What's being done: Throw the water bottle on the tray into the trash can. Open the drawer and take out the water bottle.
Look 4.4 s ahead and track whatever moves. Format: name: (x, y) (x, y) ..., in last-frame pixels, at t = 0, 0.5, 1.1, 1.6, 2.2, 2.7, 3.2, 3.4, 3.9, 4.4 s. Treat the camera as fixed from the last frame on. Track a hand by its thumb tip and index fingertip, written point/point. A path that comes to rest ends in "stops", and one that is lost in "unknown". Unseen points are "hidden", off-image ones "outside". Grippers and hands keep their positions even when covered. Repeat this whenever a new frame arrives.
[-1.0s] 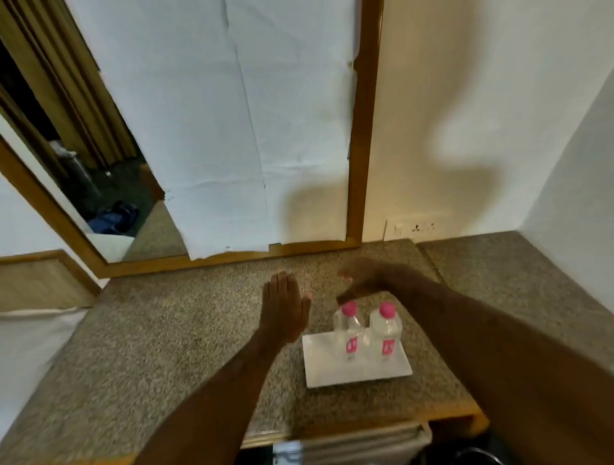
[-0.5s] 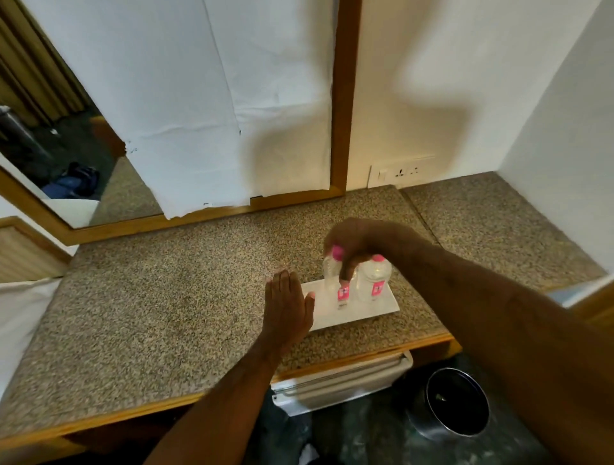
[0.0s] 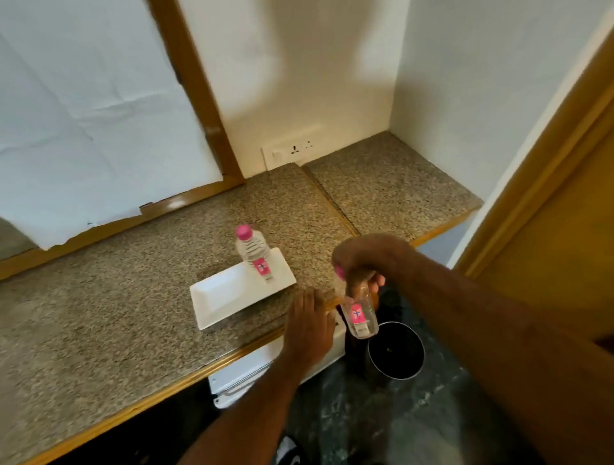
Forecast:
clear water bottle with pink cap: (357, 307) (390, 341) (396, 349) (400, 355) stops
white mini fridge door: (269, 382) (269, 382) (269, 382) (280, 362) (278, 363) (292, 377) (342, 394) (364, 401) (391, 400) (391, 400)
clear water bottle with pink cap: hidden hidden hidden hidden hidden (334, 376) (334, 376) (334, 376) (334, 376) (346, 381)
clear water bottle with pink cap: hidden hidden hidden hidden hidden (333, 392) (333, 392) (333, 392) (333, 392) (346, 404)
left hand: (332, 317)/(318, 299) (350, 275)/(341, 256) (323, 333)/(320, 312) (245, 394)/(239, 381) (250, 401)/(243, 387) (261, 423)/(257, 412) (305, 397)/(301, 387) (324, 392)/(322, 380) (339, 390)/(345, 376) (348, 383)/(348, 383)
right hand: (352, 298)/(359, 285) (393, 338)/(393, 331) (376, 372)/(372, 370) (273, 375)/(273, 366) (266, 380)/(269, 371) (281, 408)/(286, 403) (334, 432)/(341, 423) (352, 437)/(362, 423) (362, 426)/(375, 413) (344, 391)/(362, 382)

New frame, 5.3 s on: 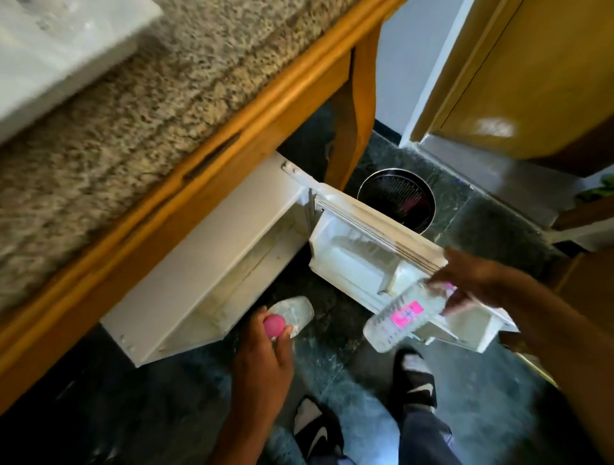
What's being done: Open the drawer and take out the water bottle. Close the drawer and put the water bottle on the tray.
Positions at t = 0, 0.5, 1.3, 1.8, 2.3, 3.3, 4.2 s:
white mini fridge door: (403, 264) (343, 304) (261, 302) (268, 298) (244, 283) hidden hidden
clear water bottle with pink cap: (289, 317) (238, 387) (90, 458) outside outside hidden hidden
clear water bottle with pink cap: (407, 314) (395, 416) (224, 440) (281, 360) (260, 351) hidden hidden
left hand: (286, 332)/(267, 309) (236, 403)/(213, 388) outside outside outside unknown
right hand: (427, 292)/(445, 251) (394, 369)/(367, 312) (239, 394)/(251, 400) (266, 357)/(243, 341) (202, 349)/(234, 326) unknown

